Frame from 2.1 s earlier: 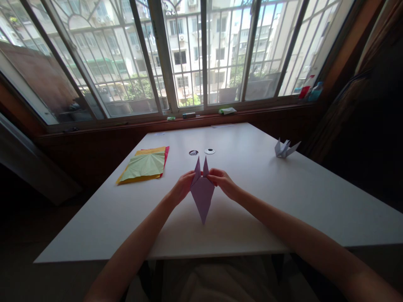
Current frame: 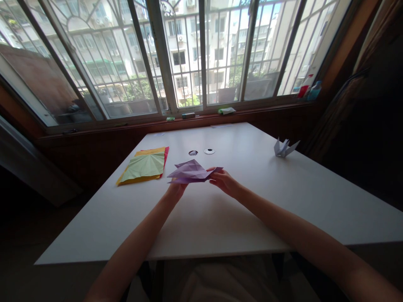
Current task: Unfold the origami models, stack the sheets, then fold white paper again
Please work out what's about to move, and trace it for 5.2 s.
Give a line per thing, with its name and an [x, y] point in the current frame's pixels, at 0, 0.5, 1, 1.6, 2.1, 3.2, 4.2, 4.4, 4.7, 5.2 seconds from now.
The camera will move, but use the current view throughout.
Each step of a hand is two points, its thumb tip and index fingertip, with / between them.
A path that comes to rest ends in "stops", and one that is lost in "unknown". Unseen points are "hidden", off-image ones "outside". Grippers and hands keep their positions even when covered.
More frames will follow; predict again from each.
purple origami paper: [193, 173] [197, 174] [198, 170] [199, 168] [199, 167] [200, 171] [201, 183] [201, 181] [202, 183] [204, 182]
left hand: [187, 169]/[189, 165] [193, 173]/[193, 167] [189, 171]/[185, 165] [178, 167]/[179, 168] [171, 167]/[176, 169] [177, 169]/[174, 162] [199, 186]/[203, 180] [198, 187]/[203, 178] [203, 190]/[196, 177] [199, 181]/[192, 180]
right hand: [210, 174]/[207, 172] [211, 170]/[209, 169] [213, 167]/[214, 166] [220, 164]/[221, 165] [225, 162]/[226, 165] [224, 164]/[223, 158] [210, 183]/[201, 174] [209, 187]/[202, 172] [205, 195]/[206, 174] [210, 187]/[208, 170]

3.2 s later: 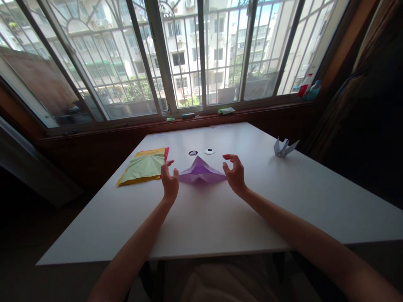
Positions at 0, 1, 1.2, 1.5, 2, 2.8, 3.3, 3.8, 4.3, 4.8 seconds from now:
purple origami paper: [200, 171] [201, 183] [201, 181] [202, 183] [204, 182] [200, 189] [203, 189] [205, 185] stops
left hand: [177, 169]/[174, 163] [199, 186]/[203, 180] [198, 187]/[203, 178] [203, 190]/[196, 177] [199, 181]/[193, 180] [200, 185]/[197, 176] [190, 178]/[186, 176] [205, 187]/[205, 178] [194, 181]/[190, 174] [202, 185]/[203, 177]
right hand: [224, 163]/[223, 157] [210, 183]/[201, 174] [209, 187]/[202, 172] [205, 195]/[206, 174] [210, 186]/[208, 170] [203, 189]/[205, 176] [211, 184]/[212, 169] [206, 188]/[202, 179] [213, 182]/[215, 169] [204, 189]/[200, 179]

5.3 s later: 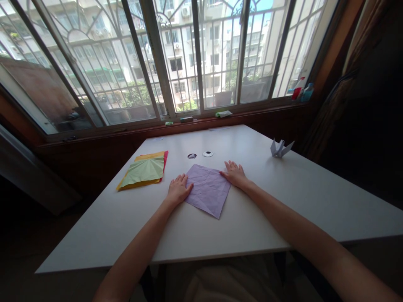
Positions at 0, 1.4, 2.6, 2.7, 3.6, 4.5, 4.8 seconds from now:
purple origami paper: [207, 189] [198, 185] [186, 169] [175, 161] [142, 167] stops
left hand: [192, 183]/[188, 178] [182, 174]/[175, 169] [170, 173]/[169, 171] [161, 171]/[160, 169] [139, 176]/[138, 174] [168, 173]/[162, 164] [185, 178]/[184, 169]
right hand: [221, 171]/[224, 162] [209, 182]/[213, 170] [212, 173]/[218, 163] [212, 173]/[218, 164] unknown

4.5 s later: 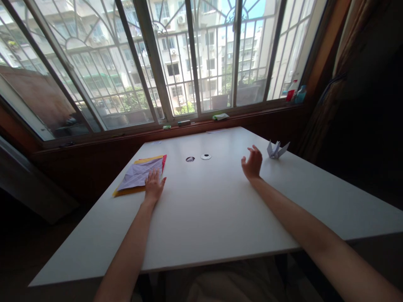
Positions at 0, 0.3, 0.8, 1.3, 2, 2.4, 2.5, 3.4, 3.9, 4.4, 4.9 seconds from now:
white origami paper crane: [276, 152] [276, 152] [275, 150] [229, 163] [189, 181] [190, 181] [192, 180] [194, 177] [193, 177] [189, 174] [192, 178]
left hand: [164, 178]/[159, 170] [181, 183]/[180, 174] [178, 182]/[180, 177] [187, 183]/[190, 174] [191, 185]/[191, 177] [192, 187]/[193, 180] [191, 185]/[192, 180] [196, 188]/[197, 178] [192, 183]/[186, 181] [188, 178]/[184, 179] [191, 183]/[191, 186]
right hand: [244, 158]/[246, 149] [272, 155]/[276, 146] [263, 154]/[269, 150] [236, 163]/[231, 156] [196, 184]/[197, 169] [193, 190]/[192, 183] [193, 189]/[194, 183] [197, 178]/[198, 173] [197, 176]/[200, 173] [195, 180]/[199, 177] [197, 182]/[202, 187]

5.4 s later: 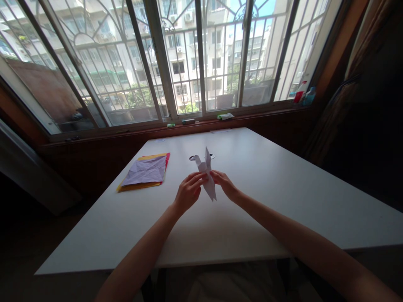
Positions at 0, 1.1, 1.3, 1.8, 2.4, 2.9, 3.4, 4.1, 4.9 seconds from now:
white origami paper crane: [207, 175] [202, 185] [203, 185] [204, 187] [203, 182] [205, 184] [202, 181] stops
left hand: [200, 185]/[210, 182] [182, 169]/[187, 170] [181, 168]/[187, 171] [185, 168]/[190, 171] [202, 177]/[202, 181] [204, 181]/[204, 185] [199, 176]/[196, 176] [201, 181]/[200, 173] [196, 180]/[202, 178]
right hand: [209, 172]/[205, 178] [205, 183]/[209, 189] [205, 184]/[209, 191] [204, 183]/[208, 190] [205, 178]/[207, 181] [206, 179]/[208, 183] [206, 177]/[206, 180] [207, 175]/[207, 177] [208, 175]/[212, 174]

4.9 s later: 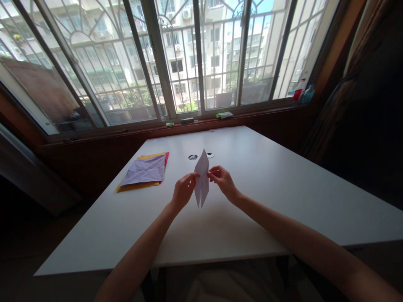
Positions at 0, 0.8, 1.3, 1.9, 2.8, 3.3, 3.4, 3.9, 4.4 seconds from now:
white origami paper crane: [201, 178] [202, 170] [205, 170] [205, 170] [202, 181] [203, 177] stops
left hand: [194, 179]/[200, 177] [203, 183]/[200, 177] [199, 184]/[201, 176] [196, 177]/[200, 176] [200, 179]/[196, 173] [204, 183]/[203, 172] [201, 182]/[200, 170] [197, 176]/[201, 176] [197, 177]/[200, 174]
right hand: [206, 174]/[210, 172] [205, 177]/[205, 175] [205, 180]/[205, 177] [205, 182]/[203, 173] [206, 175]/[212, 175] [208, 174]/[209, 174] [208, 174]/[208, 174] [206, 182]/[203, 178] [205, 179]/[207, 180]

